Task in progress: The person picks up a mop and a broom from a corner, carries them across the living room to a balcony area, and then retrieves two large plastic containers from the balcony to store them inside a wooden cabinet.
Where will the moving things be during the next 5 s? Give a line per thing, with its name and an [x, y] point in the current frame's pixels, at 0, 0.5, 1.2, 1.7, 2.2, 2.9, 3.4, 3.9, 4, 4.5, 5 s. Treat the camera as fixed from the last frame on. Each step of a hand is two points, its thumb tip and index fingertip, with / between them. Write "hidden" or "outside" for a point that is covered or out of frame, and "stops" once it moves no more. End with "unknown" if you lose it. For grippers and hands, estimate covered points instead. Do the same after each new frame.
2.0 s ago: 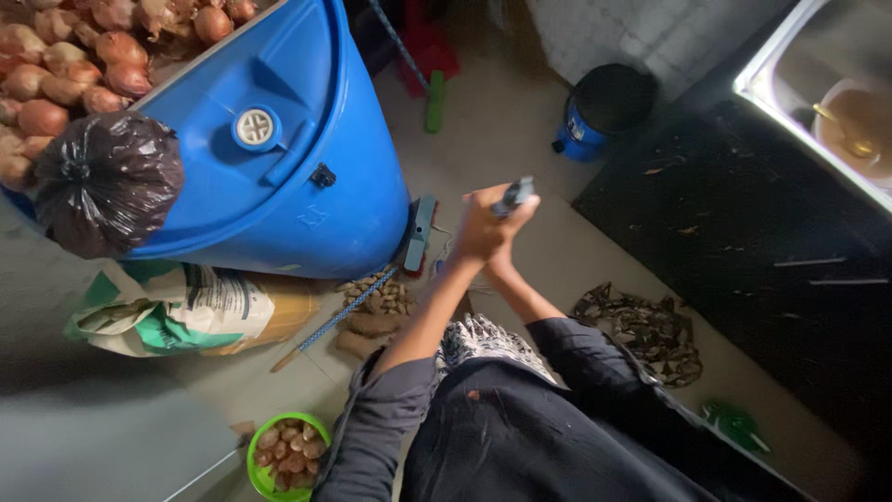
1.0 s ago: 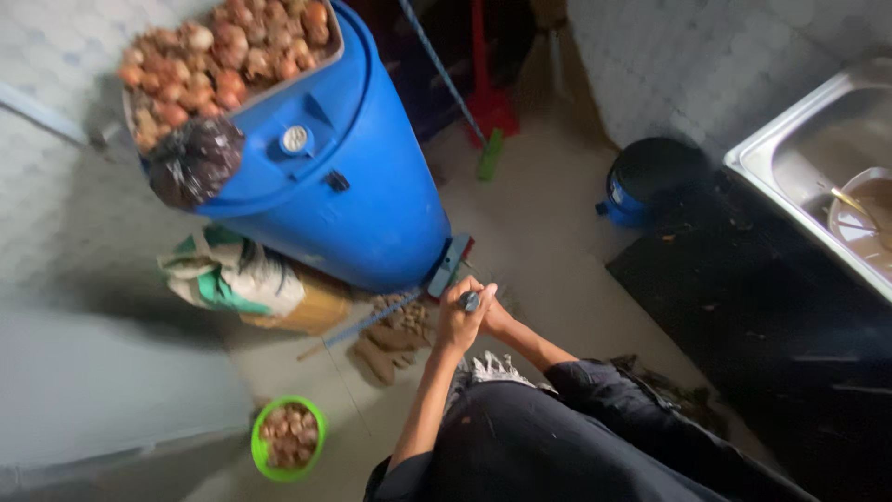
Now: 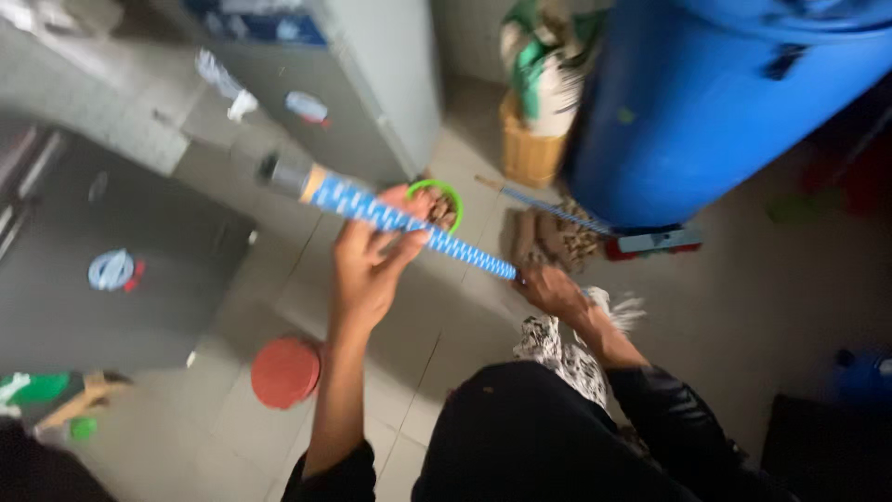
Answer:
string mop with blue polka-dot handle: [513, 275] [337, 228] [132, 113] [66, 26] outside outside outside outside outside outside outside
left hand: [420, 234]/[405, 195] [288, 199]/[282, 188] [80, 93]/[81, 85] outside outside outside outside outside outside outside outside
right hand: [514, 281]/[523, 267] [374, 253]/[377, 249] [171, 134]/[168, 126] [109, 50]/[113, 45] outside outside outside outside outside outside outside

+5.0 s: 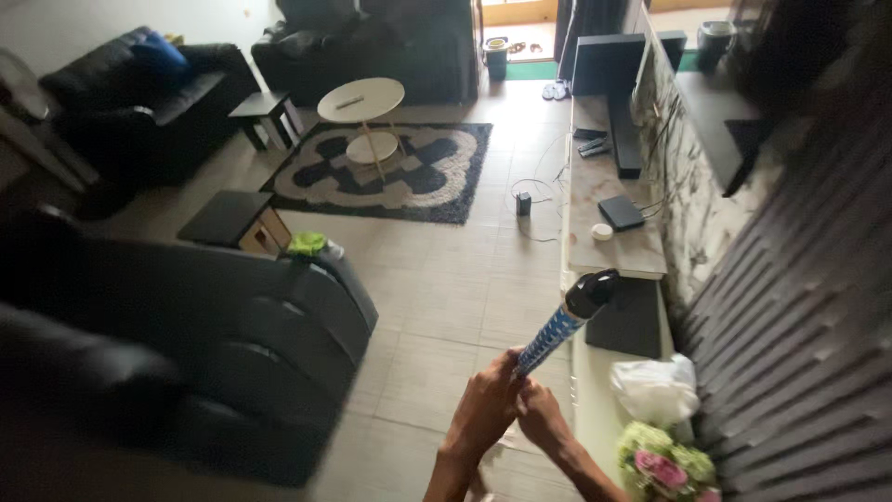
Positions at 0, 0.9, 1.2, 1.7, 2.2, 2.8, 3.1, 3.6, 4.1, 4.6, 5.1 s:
string mop with blue polka-dot handle: [519, 374] [465, 134] [466, 98] [471, 45] [480, 2] outside outside outside outside outside outside
left hand: [516, 370]/[520, 347] [465, 118]/[464, 102] [468, 76]/[456, 51] [470, 29]/[469, 3] outside outside outside outside outside outside outside
right hand: [513, 384]/[506, 386] [472, 152]/[474, 147] [474, 127]/[478, 115] [477, 70]/[481, 50] [483, 22]/[483, 13] outside outside outside outside outside outside

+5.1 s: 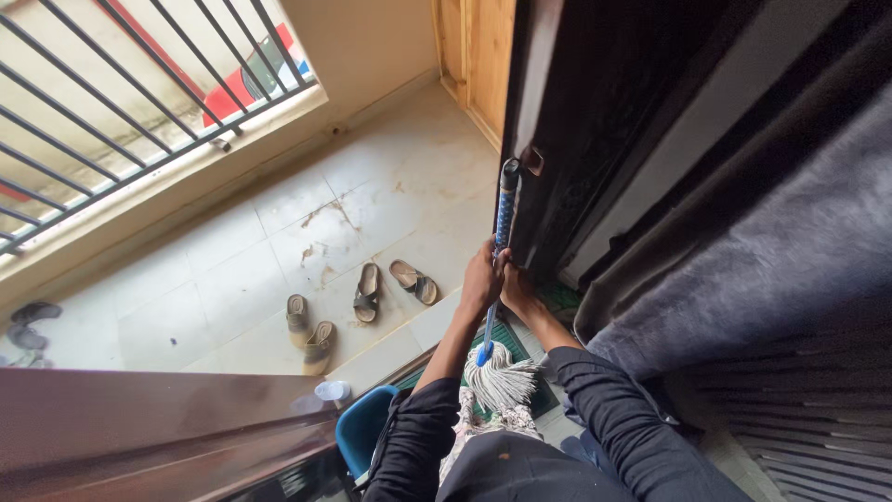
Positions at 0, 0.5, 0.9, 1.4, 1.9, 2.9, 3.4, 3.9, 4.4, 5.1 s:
string mop with blue polka-dot handle: [498, 262] [489, 288] [492, 260] [492, 260] [492, 260] hidden hidden hidden hidden hidden
left hand: [504, 250]/[498, 238] [500, 279]/[472, 256] [512, 402]/[486, 376] outside outside outside unknown
right hand: [497, 259]/[495, 256] [500, 298]/[511, 290] [506, 392]/[506, 379] [477, 491]/[463, 478] outside outside unknown

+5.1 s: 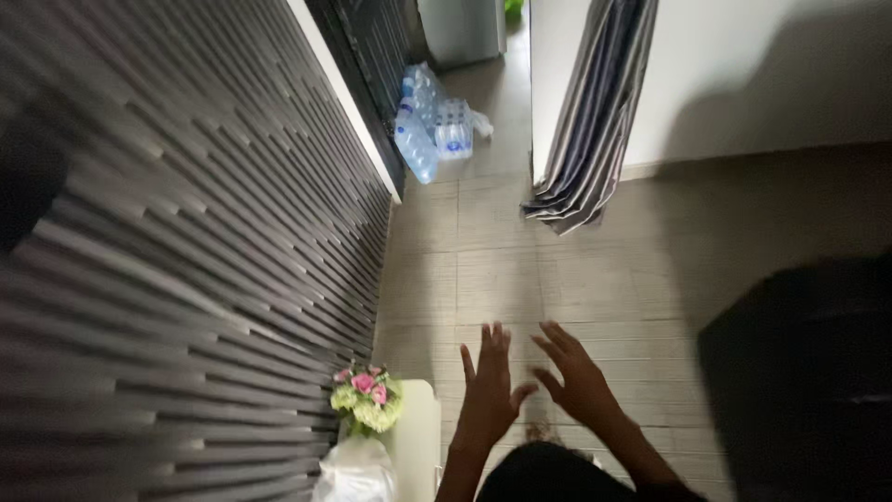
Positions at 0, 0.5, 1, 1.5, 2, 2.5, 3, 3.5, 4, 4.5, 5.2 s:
left hand: [539, 384]/[504, 330] [462, 182]/[437, 156] [462, 92]/[449, 69] [461, 8]/outside outside outside outside outside outside outside outside
right hand: [531, 373]/[530, 333] [459, 182]/[462, 154] [461, 91]/[469, 71] [464, 7]/outside outside outside outside outside outside outside outside

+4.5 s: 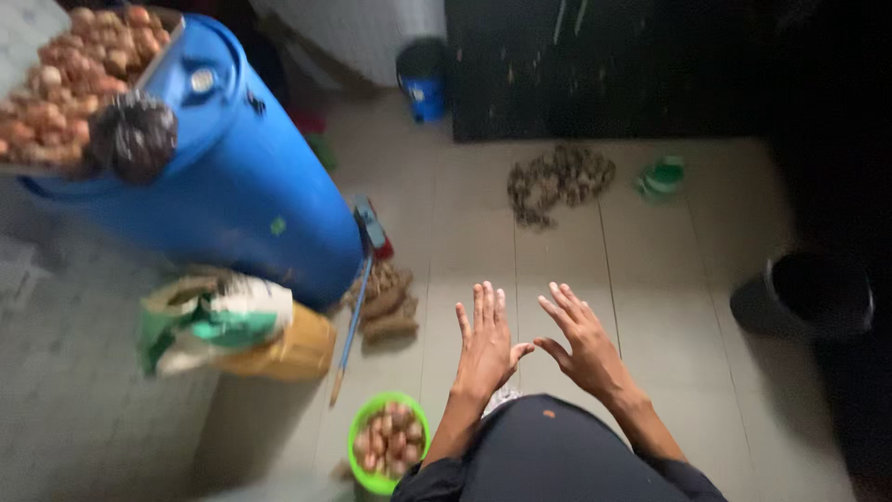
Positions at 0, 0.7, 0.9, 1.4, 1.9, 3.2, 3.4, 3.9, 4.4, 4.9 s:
straw hand broom: [323, 72] [323, 72] [323, 72] [323, 72] [323, 72] [346, 44] [338, 6] [366, 96] [348, 76] [336, 34]
left hand: [532, 347]/[495, 291] [433, 134]/[397, 101] [415, 100]/[377, 73] [374, 40]/[339, 23] [316, 7]/outside [304, 4]/outside outside [311, 49]/[290, 46] [308, 17]/[282, 3] outside
right hand: [535, 342]/[541, 298] [442, 109]/[434, 80] [414, 73]/[403, 44] [374, 21]/outside outside [316, 38]/[318, 41] [322, 31]/[324, 35] [344, 61]/[348, 67] [339, 33]/[337, 26] outside

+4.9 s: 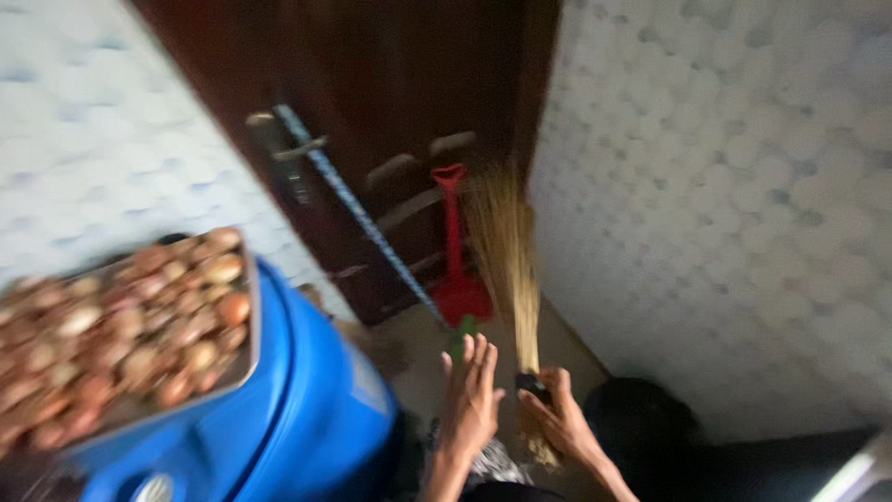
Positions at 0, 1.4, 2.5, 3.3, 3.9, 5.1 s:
straw hand broom: [524, 335] outside outside outside outside hidden
left hand: [500, 389]/[489, 343] outside unknown
right hand: [522, 386]/[536, 368] outside outside unknown

